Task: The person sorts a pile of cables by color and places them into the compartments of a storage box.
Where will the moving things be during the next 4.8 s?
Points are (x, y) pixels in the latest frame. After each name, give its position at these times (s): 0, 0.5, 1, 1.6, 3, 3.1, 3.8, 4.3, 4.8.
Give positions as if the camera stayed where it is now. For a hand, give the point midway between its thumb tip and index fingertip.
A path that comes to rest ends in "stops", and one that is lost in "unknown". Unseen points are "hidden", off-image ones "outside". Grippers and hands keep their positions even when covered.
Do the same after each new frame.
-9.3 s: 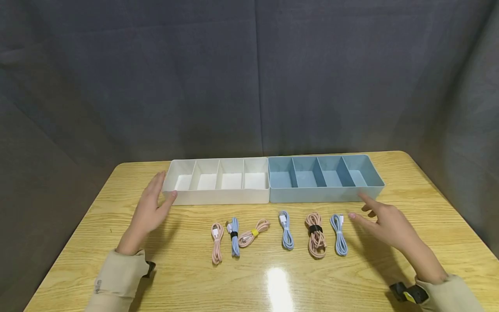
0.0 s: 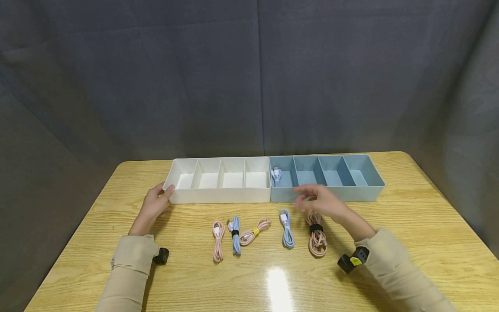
light blue coiled cable: (287, 229) (287, 229) (287, 229) (287, 229) (292, 226) (292, 225) (294, 219) (297, 214) (300, 207)
right hand: (292, 196) (289, 203) (287, 206) (284, 211) (286, 213) (287, 212) (289, 206) (292, 202) (296, 195)

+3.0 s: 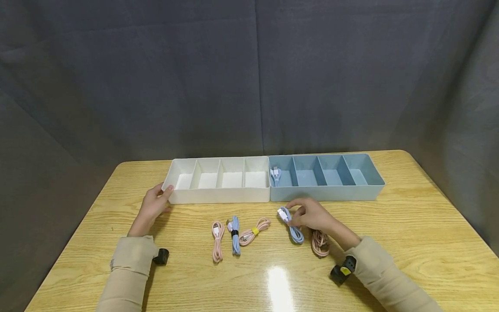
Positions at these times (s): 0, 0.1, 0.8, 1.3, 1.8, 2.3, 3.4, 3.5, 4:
light blue coiled cable: (292, 225) (292, 224) (293, 219) (296, 214) (300, 207) (304, 197) (312, 176) (313, 174) (312, 169)
right hand: (286, 212) (286, 212) (288, 206) (292, 202) (295, 194) (301, 185) (310, 167) (309, 166) (310, 161)

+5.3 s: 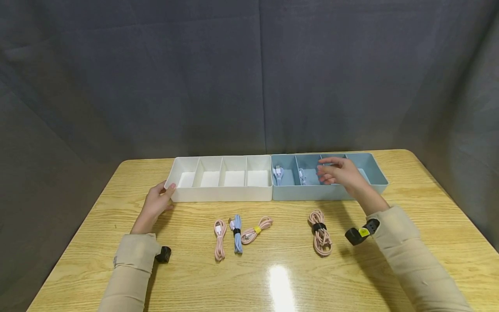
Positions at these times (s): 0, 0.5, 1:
right hand: (315, 164) (310, 165) (302, 174)

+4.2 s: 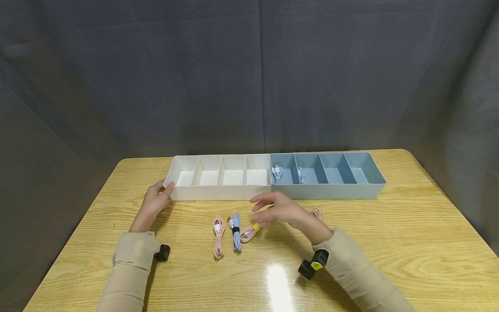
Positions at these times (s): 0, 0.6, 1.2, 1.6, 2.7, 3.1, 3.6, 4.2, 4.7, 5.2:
light blue cable with black strap: (235, 231) (235, 231) (235, 231) (235, 231) (238, 232) (237, 232) (235, 232) (235, 229) (236, 225) (239, 220)
right hand: (253, 206) (243, 211) (237, 212) (235, 214) (236, 217) (235, 218) (233, 217) (234, 212) (235, 208) (237, 203)

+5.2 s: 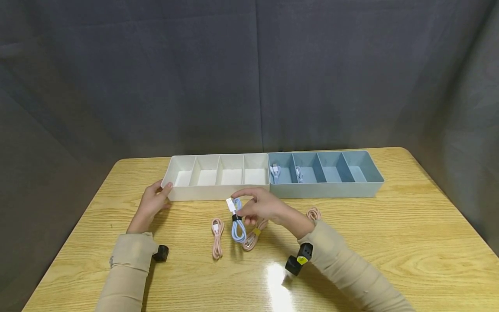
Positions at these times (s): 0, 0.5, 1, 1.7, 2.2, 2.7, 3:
light blue cable with black strap: (237, 219) (242, 214) (253, 206) (264, 201) (276, 195) (286, 188) (293, 185)
right hand: (236, 203) (241, 199) (251, 190) (263, 185) (273, 180) (285, 174) (291, 170)

